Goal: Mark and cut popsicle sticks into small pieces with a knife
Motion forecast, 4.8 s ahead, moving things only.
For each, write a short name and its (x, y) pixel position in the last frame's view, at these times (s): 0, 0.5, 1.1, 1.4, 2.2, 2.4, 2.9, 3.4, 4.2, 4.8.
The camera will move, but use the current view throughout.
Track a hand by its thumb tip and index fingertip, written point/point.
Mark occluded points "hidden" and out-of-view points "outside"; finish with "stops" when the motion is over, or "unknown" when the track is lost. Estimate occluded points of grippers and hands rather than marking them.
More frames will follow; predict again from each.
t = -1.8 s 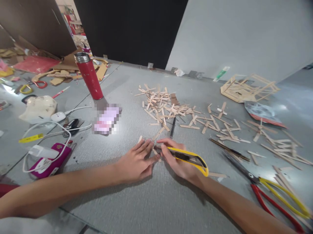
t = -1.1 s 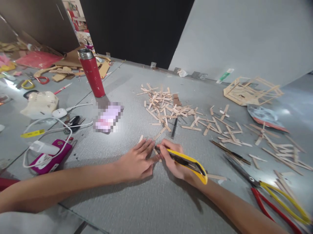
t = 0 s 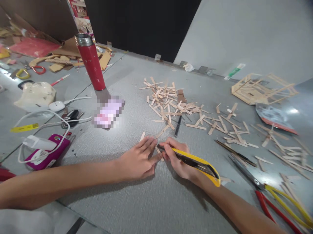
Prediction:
yellow and black utility knife: (192, 161) (188, 161) (190, 161) (192, 159) (194, 143) (191, 143) (219, 138) (204, 138) (196, 156) (222, 145)
wooden popsicle stick: (159, 151) (159, 152) (159, 152) (159, 152) (168, 160) (170, 158) (163, 160) (158, 157) (163, 159) (158, 158)
left hand: (155, 165)/(164, 153) (155, 166)/(162, 153) (155, 165)/(162, 153) (154, 165)/(163, 153) (159, 156)/(160, 157) (161, 157)/(160, 162) (153, 154)/(159, 158) (156, 161)/(155, 161) (161, 162)/(163, 165) (152, 152)/(151, 155)
right hand: (163, 143)/(166, 154) (161, 144)/(164, 155) (161, 145)/(169, 156) (163, 144)/(169, 156) (170, 139)/(167, 152) (174, 138)/(168, 153) (183, 133)/(181, 138) (182, 130)/(178, 133) (177, 142)/(171, 146) (200, 127)/(186, 133)

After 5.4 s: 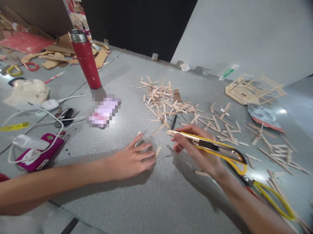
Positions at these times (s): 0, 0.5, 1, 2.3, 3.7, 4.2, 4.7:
yellow and black utility knife: (209, 145) (190, 157) (187, 159) (185, 157) (185, 157) (186, 157) (184, 154)
left hand: (151, 165)/(154, 162) (150, 164)/(156, 155) (148, 163)/(156, 154) stops
right hand: (173, 134)/(175, 135) (162, 142)/(162, 151) (161, 144)/(160, 149) (161, 143)/(159, 149) (161, 143)/(159, 149) (161, 143)/(159, 149) (157, 145)/(157, 147)

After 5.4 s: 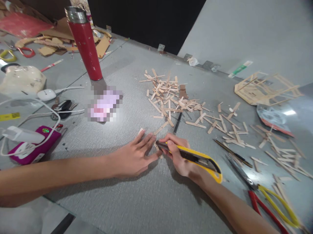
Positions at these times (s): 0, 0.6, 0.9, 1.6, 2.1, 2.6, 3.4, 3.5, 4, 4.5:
yellow and black utility knife: (192, 156) (193, 161) (194, 149) (193, 134) (197, 156) (179, 148) (168, 152) stops
left hand: (149, 164)/(162, 150) (149, 159)/(162, 151) (148, 159)/(160, 151) (146, 158)/(160, 150) (146, 158)/(160, 150) (150, 163)/(161, 152) (152, 167)/(162, 152) (152, 167)/(162, 151) (153, 168)/(161, 151) (148, 159)/(154, 144)
right hand: (167, 139)/(163, 148) (166, 144)/(165, 151) (167, 137)/(165, 145) (193, 124)/(190, 129) (192, 156)/(187, 150) (174, 149)/(172, 150) (180, 161)/(161, 143) stops

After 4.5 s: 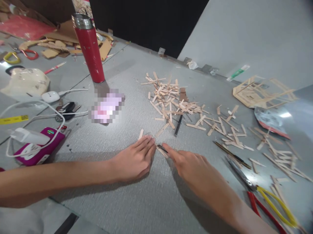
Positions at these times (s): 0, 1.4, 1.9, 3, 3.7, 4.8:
left hand: (150, 161)/(156, 146) (148, 155)/(153, 142) stops
right hand: (181, 161)/(163, 146) (183, 155)/(174, 160) (186, 155)/(175, 153) (171, 152)/(170, 156) (186, 160)/(173, 161) (176, 155)/(171, 158)

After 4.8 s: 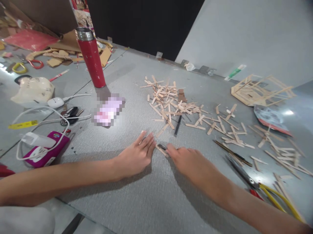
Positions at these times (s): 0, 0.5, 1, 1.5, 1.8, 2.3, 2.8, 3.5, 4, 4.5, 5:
yellow and black utility knife: (167, 150) (167, 150) (168, 150) (167, 150) (164, 147) (163, 147) (164, 148) (168, 150) (190, 149) (195, 160) (183, 154)
wooden popsicle stick: (161, 151) (161, 150) (161, 150) (161, 151) (162, 151) (161, 150) (161, 151) (162, 151) (163, 137) (175, 143) (164, 146)
left hand: (147, 155)/(155, 144) (147, 155)/(155, 144) (147, 155)/(155, 143) (148, 154)/(155, 143) (149, 155)/(155, 143) (148, 155)/(154, 143) (147, 155)/(153, 142) (150, 152)/(153, 143) (155, 138)/(156, 133) (154, 150)/(167, 148) (153, 142)/(155, 148)
right hand: (176, 155)/(172, 158) (178, 157)/(171, 158) (178, 157)/(171, 160) (178, 155)/(171, 158) (181, 152)/(173, 157) (179, 152)/(173, 158) (182, 155)/(174, 160) (178, 152)/(174, 156) (202, 151)/(181, 142) (191, 157)/(193, 146) (191, 156)/(179, 148)

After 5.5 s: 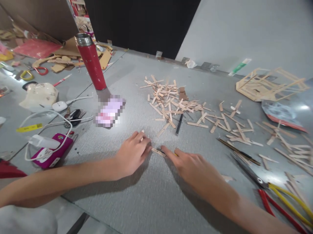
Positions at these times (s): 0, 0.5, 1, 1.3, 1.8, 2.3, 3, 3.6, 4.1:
left hand: (150, 148)/(149, 148) (154, 164)/(153, 148) (154, 165)/(152, 148) (152, 165)/(152, 148) (149, 166)/(152, 148) (149, 167)/(150, 156) (148, 166)/(152, 150) stops
right hand: (183, 161)/(162, 149) (181, 161)/(161, 149) (179, 161)/(160, 150) (180, 161)/(160, 149) (175, 155)/(165, 155) (176, 160)/(160, 151) (187, 160)/(163, 144) (181, 162)/(159, 147) (181, 161)/(159, 148)

